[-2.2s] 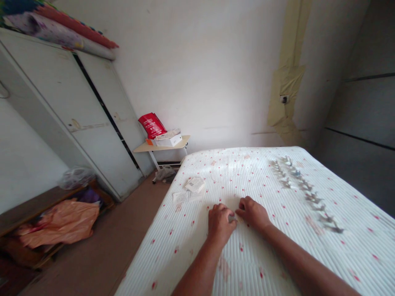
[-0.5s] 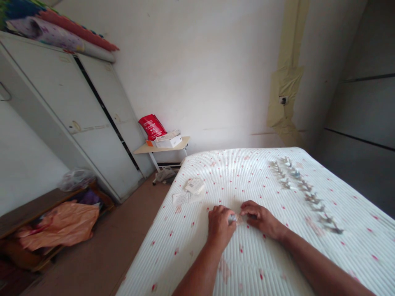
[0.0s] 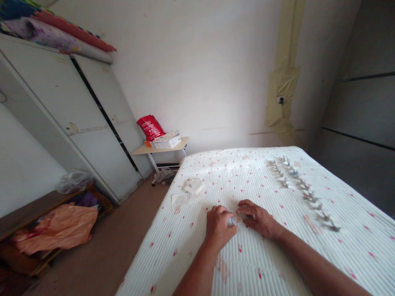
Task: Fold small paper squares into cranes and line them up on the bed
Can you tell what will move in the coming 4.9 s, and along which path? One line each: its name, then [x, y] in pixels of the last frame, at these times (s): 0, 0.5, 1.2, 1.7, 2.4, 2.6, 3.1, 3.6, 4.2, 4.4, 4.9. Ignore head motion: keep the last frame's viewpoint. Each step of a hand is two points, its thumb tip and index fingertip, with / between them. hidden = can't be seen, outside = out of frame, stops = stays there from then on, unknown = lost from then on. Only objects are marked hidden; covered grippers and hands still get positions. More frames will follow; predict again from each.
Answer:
small folded paper square: [235, 219] [237, 216] [233, 213] [232, 213] [230, 212] [228, 211] [229, 211] [230, 212] [232, 217] stops
left hand: [236, 228]/[236, 218] [234, 221]/[236, 218] [227, 215]/[230, 218] [229, 213]/[229, 219] [230, 216]/[226, 219] [228, 214]/[225, 217] [227, 212]/[229, 211] [228, 214]/[229, 205] [226, 221]/[232, 217] [228, 220]/[231, 221] [229, 218]/[232, 222]
right hand: [249, 220]/[237, 216] [246, 219]/[235, 213] [236, 212]/[236, 216] [234, 213]/[236, 217] [236, 212]/[236, 211] [236, 213]/[236, 214] [238, 213]/[235, 210] [236, 217]/[234, 219] [238, 219]/[236, 224] [238, 220]/[237, 223] [238, 214]/[239, 223]

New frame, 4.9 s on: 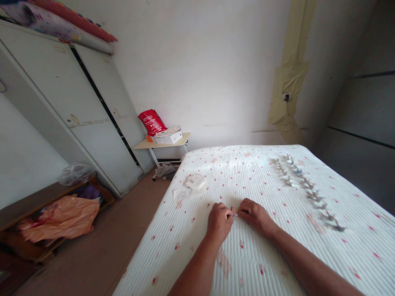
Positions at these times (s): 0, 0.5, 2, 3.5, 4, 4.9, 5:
right hand: [240, 211]/[241, 219] [240, 209]/[240, 214] [245, 209]/[241, 206] [241, 211]/[238, 214] [244, 213]/[240, 213] [251, 214]/[243, 209] [253, 214]/[246, 211]

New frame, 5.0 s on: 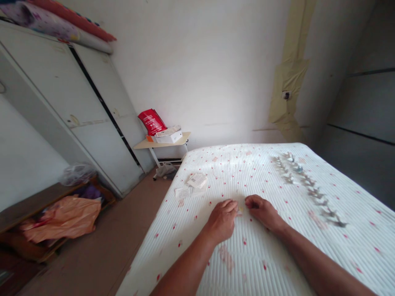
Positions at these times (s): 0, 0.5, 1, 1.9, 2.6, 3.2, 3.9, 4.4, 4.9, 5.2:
right hand: [255, 211]/[248, 209] [248, 214]/[240, 217] [246, 212]/[243, 214] [241, 215]/[242, 219] [251, 217]/[245, 219] [244, 218]/[242, 220] [242, 217]/[241, 219] [243, 215]/[240, 220] [244, 213]/[243, 220] [243, 213]/[243, 219]

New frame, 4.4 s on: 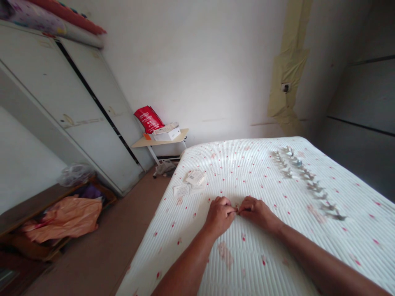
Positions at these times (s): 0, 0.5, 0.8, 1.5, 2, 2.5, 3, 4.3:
right hand: [242, 211]/[238, 216] [242, 209]/[242, 216] [242, 209]/[242, 215] [243, 210]/[242, 211] [243, 210]/[242, 211] [249, 210]/[244, 210] [244, 210]/[243, 208] [243, 210]/[243, 206]

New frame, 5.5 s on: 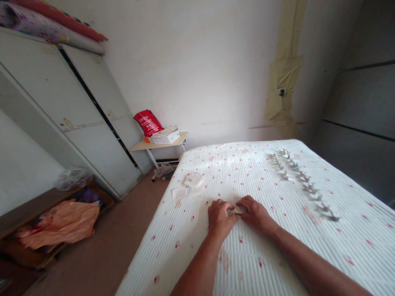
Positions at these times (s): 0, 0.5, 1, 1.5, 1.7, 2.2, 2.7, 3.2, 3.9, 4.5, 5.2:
left hand: [235, 215]/[233, 209] [230, 213]/[233, 212] [229, 213]/[234, 215] [232, 219]/[236, 221] [233, 225]/[237, 224] stops
right hand: [242, 213]/[237, 207] [242, 210]/[241, 213] [240, 210]/[240, 216] [241, 217]/[240, 222] [241, 217]/[240, 223] [240, 219]/[240, 222] [239, 217]/[239, 221] [241, 215]/[241, 218] [240, 215]/[239, 213] stops

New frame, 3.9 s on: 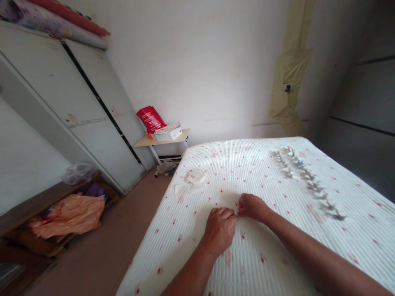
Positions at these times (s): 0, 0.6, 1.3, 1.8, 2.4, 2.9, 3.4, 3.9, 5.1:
left hand: [234, 223]/[240, 222] [234, 224]/[239, 222] [235, 224]/[239, 223] [235, 224]/[240, 220] [235, 215]/[238, 216] [240, 223]/[238, 219] [236, 223]/[238, 217] [232, 221]/[236, 222] [230, 223]/[235, 223]
right hand: [242, 212]/[241, 209] [245, 212]/[243, 212] [244, 211]/[244, 211] [244, 212]/[243, 211] [246, 208]/[236, 209] [247, 213]/[244, 217] [242, 216]/[238, 220] [241, 217]/[239, 221] [241, 211]/[241, 216]

